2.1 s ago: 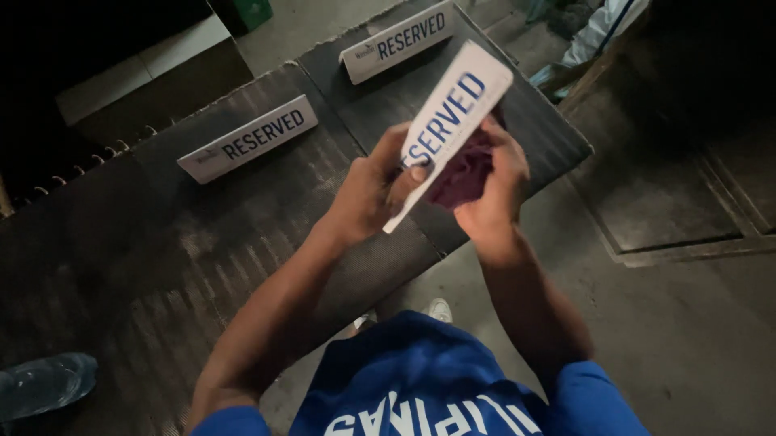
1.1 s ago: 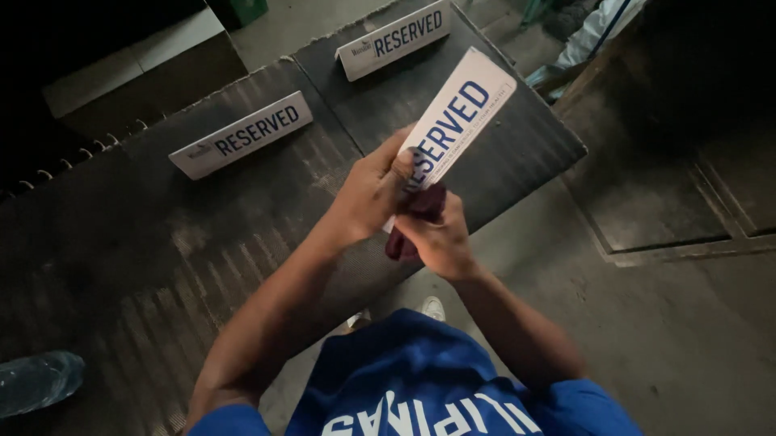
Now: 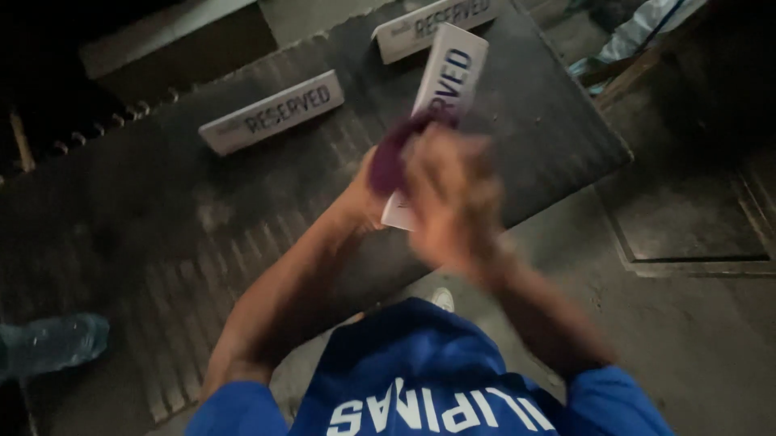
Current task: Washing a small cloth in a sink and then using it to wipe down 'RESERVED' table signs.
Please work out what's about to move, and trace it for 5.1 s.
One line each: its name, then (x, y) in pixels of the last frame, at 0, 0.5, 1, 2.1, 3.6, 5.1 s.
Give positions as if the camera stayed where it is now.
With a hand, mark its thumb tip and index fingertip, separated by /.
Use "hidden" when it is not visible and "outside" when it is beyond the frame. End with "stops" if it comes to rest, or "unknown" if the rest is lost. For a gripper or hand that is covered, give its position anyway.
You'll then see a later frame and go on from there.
maroon cloth: (400, 155) (395, 196) (544, 77) (497, 109) (351, 70) (587, 85)
white RESERVED table sign: (434, 125) (445, 125) (466, 162) (424, 132) (266, 86) (250, 92)
white RESERVED table sign: (430, 24) (430, 24) (430, 24) (430, 24) (430, 24) outside
left hand: (425, 163)/(438, 153) (437, 178)/(448, 148) (438, 196)/(448, 183) (441, 166)/(411, 132) (277, 99)/(267, 82) (441, 15)/outside
right hand: (421, 178)/(424, 152) (444, 208)/(428, 175) (516, 86)/(515, 92) (499, 111)/(497, 88) (349, 88)/(349, 47) (570, 87)/(584, 73)

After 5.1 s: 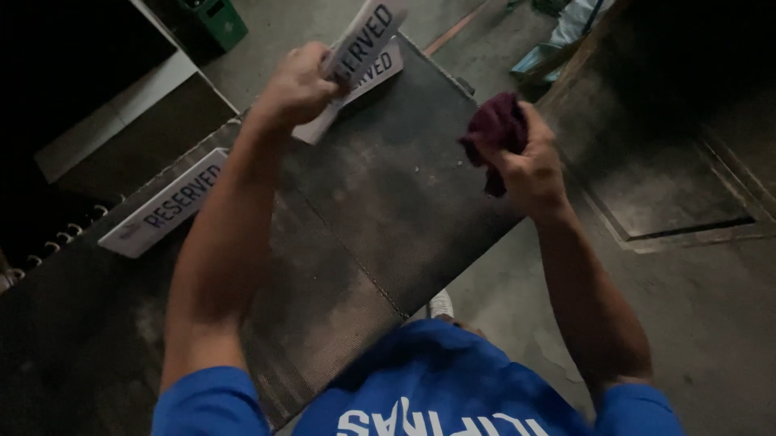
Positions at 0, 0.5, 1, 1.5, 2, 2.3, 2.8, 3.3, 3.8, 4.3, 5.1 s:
maroon cloth: (495, 133) (359, 189) (392, 173) (412, 146) (406, 145) (374, 192) (358, 213) (365, 224) (357, 280) (344, 262) (345, 265)
white RESERVED table sign: (352, 63) (365, 172) (397, 192) (402, 196) (393, 197) (394, 200) (397, 181) (398, 188) (402, 188) (395, 194) (379, 183)
left hand: (344, 84)/(327, 64) (360, 167)/(385, 164) (393, 189)/(413, 185) (403, 206)/(416, 204) (398, 198)/(413, 191) (397, 198)/(411, 202) (393, 183)/(407, 185) (398, 200)/(410, 182) (401, 183)/(418, 185) (394, 219)/(410, 202) (386, 217)/(400, 195)
right hand: (477, 140)/(490, 120) (379, 207)/(364, 190) (413, 175)/(393, 155) (430, 162)/(411, 129) (412, 169)/(411, 119) (386, 208)/(374, 170) (369, 244)/(362, 227) (373, 232)/(353, 203) (365, 288)/(343, 274) (352, 269)/(333, 250) (355, 277)/(338, 258)

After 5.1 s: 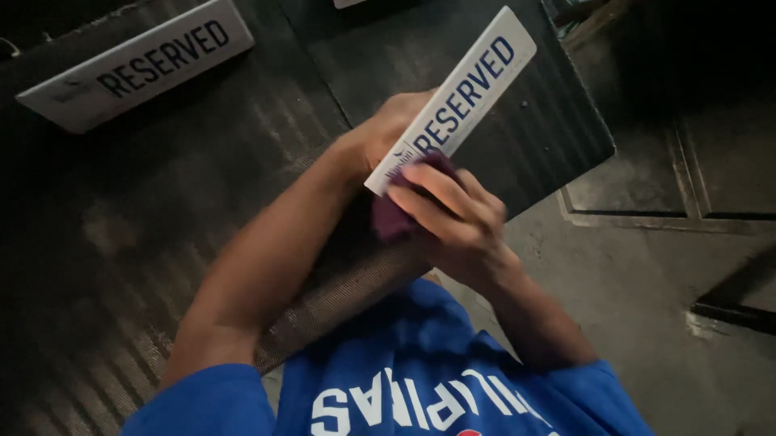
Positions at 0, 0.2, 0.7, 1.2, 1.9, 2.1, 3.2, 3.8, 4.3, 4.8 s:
maroon cloth: (404, 203) (417, 198) (389, 193) (396, 188) (419, 166) (435, 189) (412, 154) (415, 164) (442, 184) (423, 97)
white RESERVED table sign: (452, 109) (472, 118) (462, 119) (457, 109) (468, 122) (453, 110) (454, 123) (467, 127) (455, 110) (448, 131)
left hand: (449, 153)/(464, 130) (464, 133)/(476, 120) (460, 116)/(470, 121) (453, 126)/(469, 116) (464, 142)/(475, 125) (460, 108)/(471, 109) (452, 125)/(467, 123) (464, 119)/(475, 124) (444, 105)/(468, 101) (449, 141)/(469, 122)
right hand: (409, 220)/(403, 195) (416, 202)/(408, 180) (399, 205)/(385, 178) (404, 201)/(391, 168) (424, 166)/(410, 137) (434, 184)/(425, 161) (420, 158)/(410, 124) (430, 167)/(418, 137) (454, 180)/(443, 165) (438, 116)/(425, 64)

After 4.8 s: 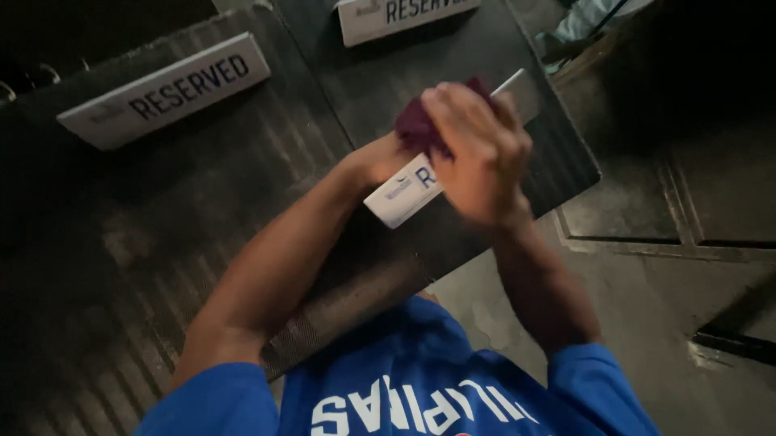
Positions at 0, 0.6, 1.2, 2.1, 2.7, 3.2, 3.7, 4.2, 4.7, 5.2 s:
maroon cloth: (427, 121) (423, 170) (447, 178) (456, 175) (444, 148) (464, 130) (482, 123) (502, 117) (513, 108) (527, 135)
white RESERVED table sign: (449, 153) (441, 146) (449, 141) (443, 143) (442, 149) (438, 162) (433, 160) (439, 168) stops
left hand: (450, 162)/(468, 145) (442, 171)/(460, 149) (451, 165)/(472, 137) (445, 173)/(466, 140) (444, 179)/(460, 150) (431, 187)/(441, 179) (427, 187)/(448, 162) (429, 194)/(455, 167) (435, 187)/(459, 164) (454, 127)/(455, 177)
right hand: (440, 139)/(429, 93) (423, 187)/(421, 152) (451, 189)/(444, 161) (457, 186)/(456, 156) (455, 162)/(441, 129) (470, 144)/(463, 105) (486, 138)/(486, 101) (502, 135)/(511, 89) (509, 108)/(532, 75) (503, 143)/(519, 117)

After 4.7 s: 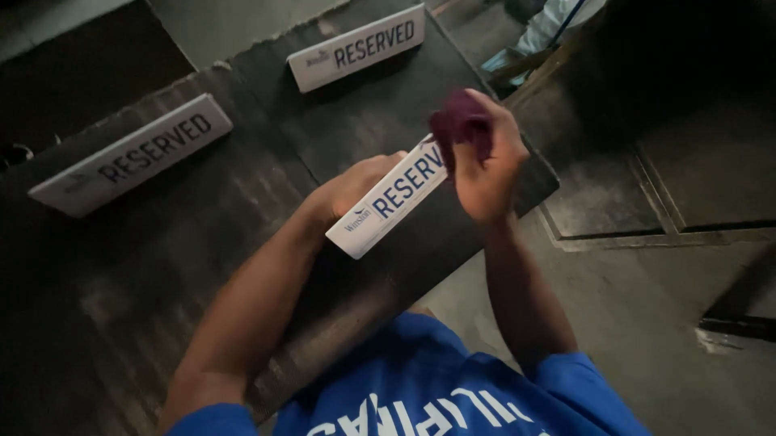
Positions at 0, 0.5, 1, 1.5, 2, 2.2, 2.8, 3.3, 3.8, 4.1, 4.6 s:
maroon cloth: (460, 126) (475, 149) (446, 147) (551, 103) (423, 125) (370, 209) (367, 173) (424, 77) (376, 153) (415, 99) (410, 125)
white RESERVED table sign: (404, 188) (409, 188) (408, 175) (410, 163) (404, 158) (409, 157) (400, 151) (401, 155) (400, 148) (395, 153) (404, 160)
left hand: (399, 206)/(420, 182) (410, 148)/(420, 194) (402, 139)/(422, 179) (404, 136)/(431, 149) (401, 132)/(430, 146) (397, 137)/(425, 147) (392, 144)/(415, 150) (398, 144)/(420, 136) (385, 178)/(404, 155) (391, 130)/(416, 132) (398, 163)/(417, 144)
right hand: (456, 126)/(471, 94) (455, 158)/(466, 133) (443, 166)/(463, 122) (541, 102)/(575, 97) (418, 154)/(424, 131) (374, 228)/(373, 209) (370, 202)/(367, 176) (417, 96)/(428, 69) (390, 173)/(390, 149) (408, 119)/(419, 89) (412, 144)/(420, 117)

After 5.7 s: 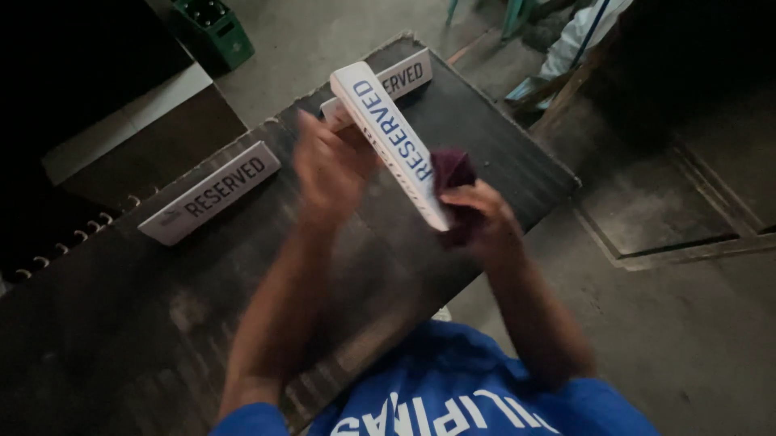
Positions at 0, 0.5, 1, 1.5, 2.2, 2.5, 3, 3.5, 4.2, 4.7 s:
maroon cloth: (455, 194) (441, 167) (373, 208) (351, 248) (371, 261) (368, 265) (380, 232) (388, 205) (391, 193) (401, 177)
white RESERVED table sign: (392, 145) (397, 208) (382, 189) (394, 187) (397, 187) (377, 187) (393, 189) (399, 198) (394, 200) (401, 205)
left hand: (301, 120)/(364, 116) (396, 214)/(370, 215) (376, 193)/(393, 195) (392, 204)/(404, 209) (383, 186)/(405, 207) (384, 208)/(397, 209) (380, 191)/(403, 206) (397, 232)/(408, 227) (385, 189)/(405, 213) (389, 195)/(407, 226)
right hand: (437, 220)/(452, 197) (447, 190)/(431, 166) (368, 219)/(371, 185) (354, 266)/(348, 233) (369, 271)/(366, 243) (374, 268)/(366, 246) (385, 242)/(377, 217) (397, 215)/(390, 192) (406, 209)/(398, 180) (409, 187)/(411, 160)

